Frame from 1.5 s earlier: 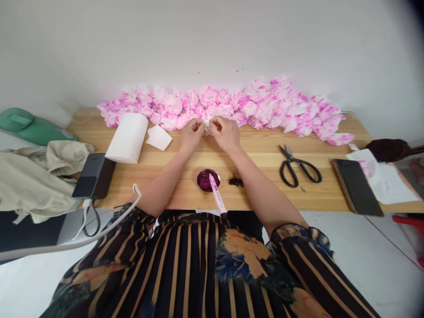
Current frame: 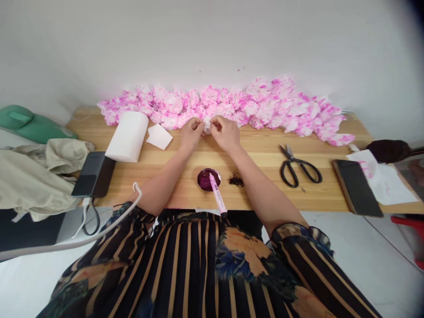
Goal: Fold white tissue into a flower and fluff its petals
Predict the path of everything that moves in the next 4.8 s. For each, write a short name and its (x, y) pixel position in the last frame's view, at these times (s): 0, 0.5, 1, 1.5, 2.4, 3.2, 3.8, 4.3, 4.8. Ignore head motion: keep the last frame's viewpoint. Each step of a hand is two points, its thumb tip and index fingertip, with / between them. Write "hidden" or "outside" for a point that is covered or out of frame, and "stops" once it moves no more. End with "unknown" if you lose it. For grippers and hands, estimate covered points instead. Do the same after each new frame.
left hand: (203, 124)/(202, 126) (203, 124)/(203, 126) (205, 124)/(204, 126) (199, 121)/(199, 123) (206, 120)/(202, 114) (202, 127)/(207, 124) stops

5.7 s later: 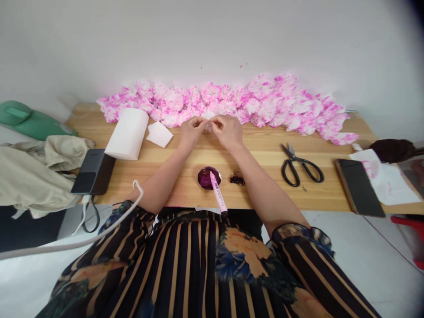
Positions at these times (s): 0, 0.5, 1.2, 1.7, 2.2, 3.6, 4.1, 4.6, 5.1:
left hand: (206, 122)/(206, 126) (206, 123)/(206, 126) (205, 122)/(206, 125) (207, 123)/(208, 126) (205, 122)/(205, 125) (205, 122)/(204, 118) (203, 121)/(202, 118) (203, 120)/(204, 118) (207, 119)/(208, 120)

